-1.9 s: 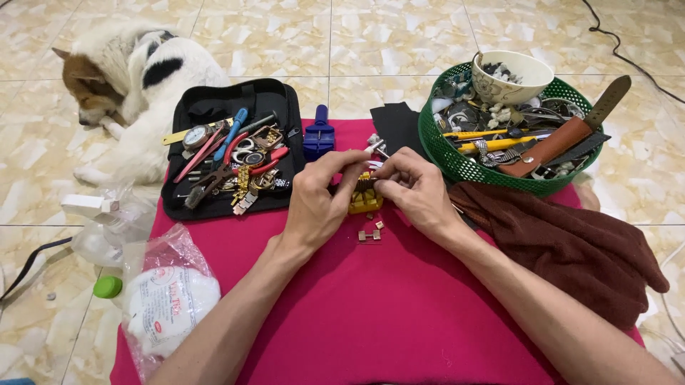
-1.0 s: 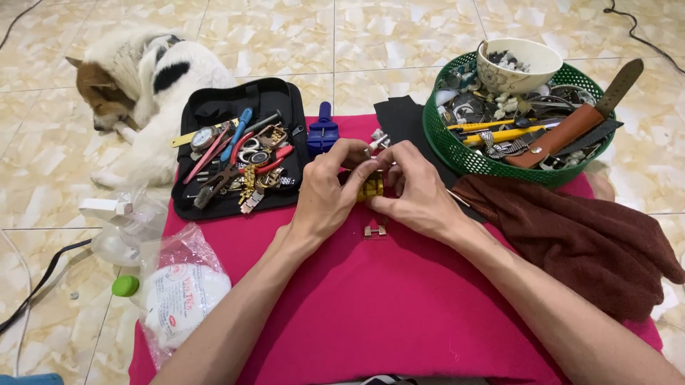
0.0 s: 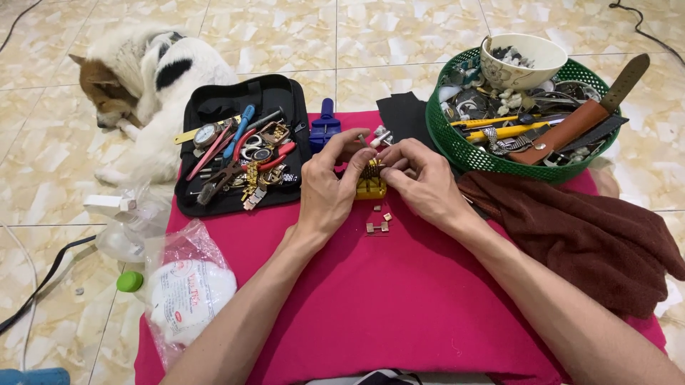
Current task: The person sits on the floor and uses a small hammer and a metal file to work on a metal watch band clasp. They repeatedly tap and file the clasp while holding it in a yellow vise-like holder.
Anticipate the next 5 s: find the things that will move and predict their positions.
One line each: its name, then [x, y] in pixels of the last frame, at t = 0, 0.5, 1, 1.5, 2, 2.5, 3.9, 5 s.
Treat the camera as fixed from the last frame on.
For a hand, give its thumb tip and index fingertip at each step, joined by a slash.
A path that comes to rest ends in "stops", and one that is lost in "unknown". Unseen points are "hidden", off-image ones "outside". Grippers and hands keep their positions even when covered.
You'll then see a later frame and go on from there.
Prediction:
small hammer: [386, 142] [386, 142] [386, 142] [386, 142] [386, 142] [386, 142] [386, 142] [403, 145]
left hand: [374, 148]/[371, 134] [379, 154]/[376, 142] [376, 156]/[375, 143] [376, 154]/[374, 141] [381, 155]/[376, 140] [378, 151]/[378, 136] [382, 154]/[384, 147] [386, 163]/[383, 155]
right hand: [387, 172]/[383, 164] [384, 170]/[384, 162] [388, 167]/[383, 160] [385, 170]/[382, 161] [387, 170]/[384, 162] [386, 170]/[384, 163] [390, 172]/[386, 163] [420, 156]/[416, 150]

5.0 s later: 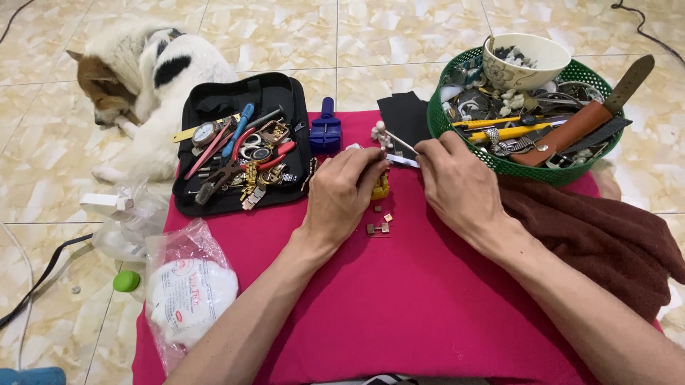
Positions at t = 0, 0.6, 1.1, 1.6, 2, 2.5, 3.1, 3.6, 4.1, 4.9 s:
small hammer: [405, 144] [408, 146] [414, 140] [414, 141] [419, 135] [423, 137] [424, 138] [441, 124] [420, 146] [421, 139]
right hand: [421, 156]/[417, 150] [435, 158]/[425, 153] [441, 152]/[432, 146] [445, 154]/[433, 145] [457, 147]/[439, 138] [461, 150]/[445, 141] [462, 149]/[445, 143] [476, 139]/[463, 129] [454, 153]/[440, 146] [455, 150]/[443, 142]

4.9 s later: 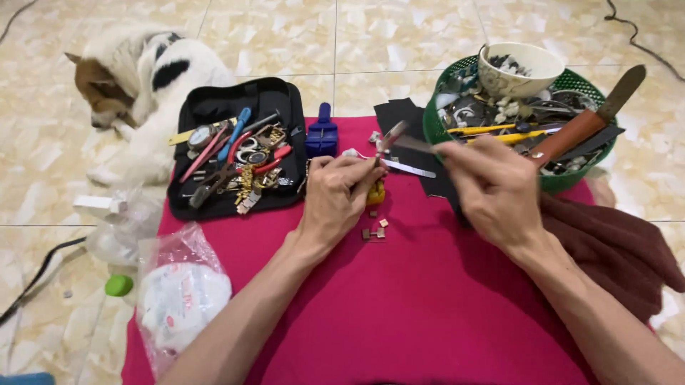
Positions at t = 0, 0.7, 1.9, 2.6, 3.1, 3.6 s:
small hammer: [415, 144] [449, 118] [440, 118] [405, 151] [432, 123] [422, 128]
left hand: [380, 174]/[383, 163] [381, 173]/[380, 173] [379, 169]/[382, 163] [378, 174]/[383, 171] [379, 171]/[380, 175] [379, 173]/[372, 184]
right hand: [449, 156]/[438, 147] [476, 138]/[467, 125] [471, 137]/[457, 120] [443, 159]/[429, 152] [467, 143]/[450, 134] [457, 148]/[445, 135]

